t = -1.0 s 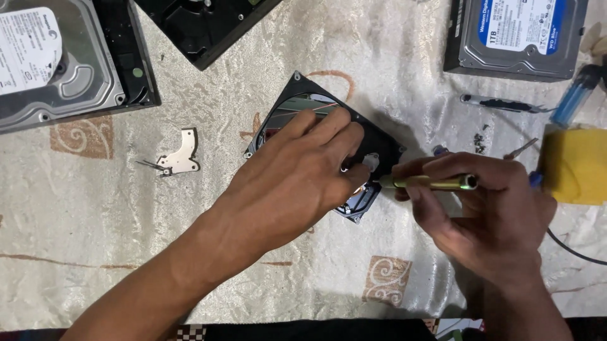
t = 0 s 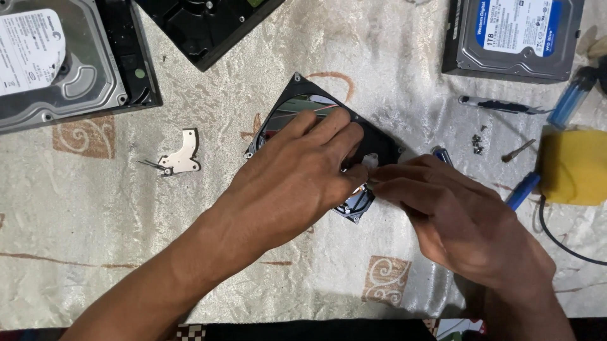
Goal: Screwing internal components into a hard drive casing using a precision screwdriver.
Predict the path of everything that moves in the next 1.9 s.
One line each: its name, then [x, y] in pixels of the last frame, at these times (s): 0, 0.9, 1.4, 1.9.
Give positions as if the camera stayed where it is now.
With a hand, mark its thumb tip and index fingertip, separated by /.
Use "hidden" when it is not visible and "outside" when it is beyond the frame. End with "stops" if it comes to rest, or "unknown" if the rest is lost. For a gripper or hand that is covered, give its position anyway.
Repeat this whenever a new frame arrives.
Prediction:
green precision screwdriver: hidden [388, 191] [416, 203] [421, 219]
open hard drive with exposed platter: [327, 148] [326, 151] [336, 163] [336, 161]
left hand: [339, 191]/[347, 176] [352, 191]/[335, 187] [304, 227]/[366, 106] [332, 214]/[334, 101]
right hand: [392, 202]/[383, 189] [390, 191]/[387, 174] [409, 237]/[402, 228] [556, 180]/[578, 160]

